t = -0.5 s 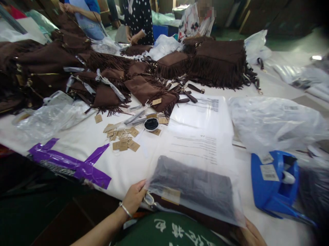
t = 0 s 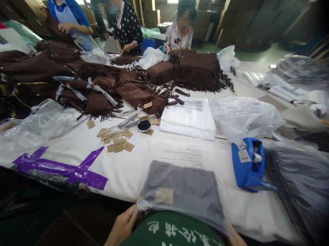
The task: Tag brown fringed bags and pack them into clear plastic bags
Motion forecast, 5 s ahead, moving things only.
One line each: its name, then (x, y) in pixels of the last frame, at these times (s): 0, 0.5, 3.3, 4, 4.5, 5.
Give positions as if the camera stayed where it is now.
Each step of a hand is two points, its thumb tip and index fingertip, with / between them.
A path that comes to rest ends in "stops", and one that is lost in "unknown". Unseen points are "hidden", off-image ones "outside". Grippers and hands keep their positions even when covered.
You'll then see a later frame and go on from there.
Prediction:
brown fringed bag: (182, 191) (214, 189) (184, 158) stops
clear plastic bag: (184, 186) (210, 184) (181, 161) stops
small white sachet: hidden hidden (261, 118) (230, 145) (212, 195) (223, 219)
left hand: (141, 208)/(146, 205) (132, 169)/(139, 177) unknown

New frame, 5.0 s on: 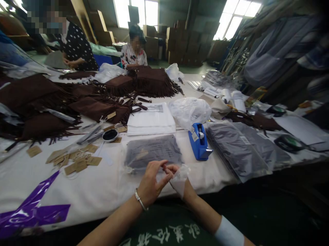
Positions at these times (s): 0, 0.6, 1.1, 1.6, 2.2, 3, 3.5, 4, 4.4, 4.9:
brown fringed bag: (153, 152) (153, 152) (153, 152) (153, 152) (153, 152) (153, 152) (153, 167) (156, 165) (154, 166) (154, 166)
clear plastic bag: (153, 157) (153, 157) (156, 165) (156, 160) (155, 166) (155, 162) (153, 170) (157, 168) (153, 168) (153, 168)
small white sachet: (179, 180) (165, 179) (153, 196) (152, 152) (147, 155) (147, 155) (147, 160) hidden hidden hidden
left hand: (171, 179)/(169, 165) (164, 179)/(166, 178) (141, 188)/(146, 183) (138, 191)/(145, 184) (115, 203)/(135, 187) (119, 194)/(128, 188) (117, 173)/(116, 176) (149, 165)/(147, 167) stops

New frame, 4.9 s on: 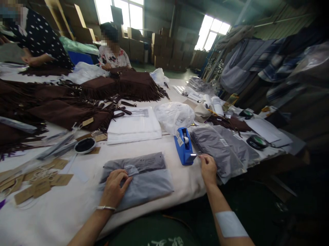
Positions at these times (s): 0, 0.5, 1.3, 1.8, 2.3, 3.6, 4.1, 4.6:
strip of clear tape: (197, 156) (197, 157) (139, 170) (124, 176) hidden hidden hidden hidden
left hand: (131, 178)/(128, 180) (130, 179)/(127, 181) (128, 179)/(126, 182) (114, 186)/(113, 187) (114, 186)/(112, 190) (72, 189)/(79, 181) (126, 179)/(123, 165) unknown
right hand: (200, 155)/(198, 155) (196, 161)/(204, 153) (147, 166)/(143, 150) (132, 168)/(133, 170) (109, 172)/(114, 169) (163, 179)/(159, 169) (143, 168)/(144, 156) unknown

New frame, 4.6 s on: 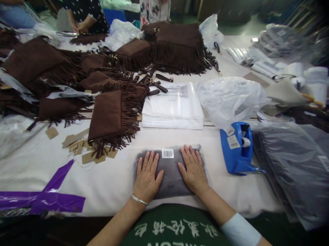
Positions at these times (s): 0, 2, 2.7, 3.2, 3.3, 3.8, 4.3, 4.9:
brown fringed bag: (113, 118) (113, 118) (113, 118) (111, 121) (112, 121) (127, 94) (180, 156) (181, 164)

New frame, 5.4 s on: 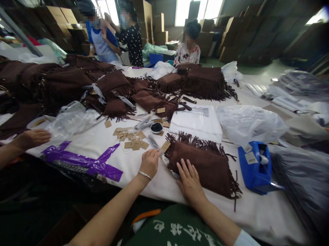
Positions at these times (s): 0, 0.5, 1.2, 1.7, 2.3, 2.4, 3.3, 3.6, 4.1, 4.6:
brown fringed bag: (202, 167) (201, 166) (202, 167) (202, 166) (201, 166) (200, 165) (203, 166) (203, 166) (198, 172) (197, 173)
left hand: (159, 159)/(164, 153) (150, 167)/(152, 161) (189, 182)/(190, 188) (167, 166)/(173, 173) (166, 154)/(164, 151) (163, 154)/(162, 154) (194, 182)/(194, 181) (168, 173)/(174, 178) (164, 152)/(175, 152) (172, 156)/(173, 148)
right hand: (181, 178)/(178, 164) (184, 178)/(178, 164) (185, 179)/(180, 163) (189, 173)/(179, 159) (195, 181)/(183, 163) (196, 182)/(183, 163) (195, 182)/(191, 167) (197, 175)/(186, 162) (196, 188)/(182, 171) (187, 190)/(176, 176)

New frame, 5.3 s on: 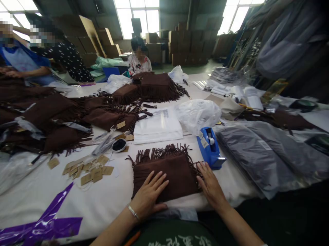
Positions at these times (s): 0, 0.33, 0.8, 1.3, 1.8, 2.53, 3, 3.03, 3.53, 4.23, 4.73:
brown fringed bag: (164, 176) (164, 175) (162, 171) (169, 179) (163, 179) (168, 183) (168, 182) (167, 182) (165, 180) (164, 171) (164, 171)
left hand: (165, 205)/(171, 181) (158, 197)/(172, 180) (155, 186)/(166, 173) (157, 199)/(173, 186) (165, 209)/(176, 194) (138, 156)/(142, 162) (148, 146)/(154, 155) (148, 147)/(154, 155) (156, 195)/(164, 183) (116, 144)/(116, 144) (149, 129)/(151, 124)
right hand: (199, 178)/(198, 166) (212, 187)/(199, 189) (188, 190)/(179, 184) (186, 162)/(184, 159) (169, 175)/(164, 167) (173, 150)/(169, 157) (167, 142)/(163, 152) (167, 142)/(163, 152) (173, 190)/(165, 190) (152, 188)/(143, 176) unknown

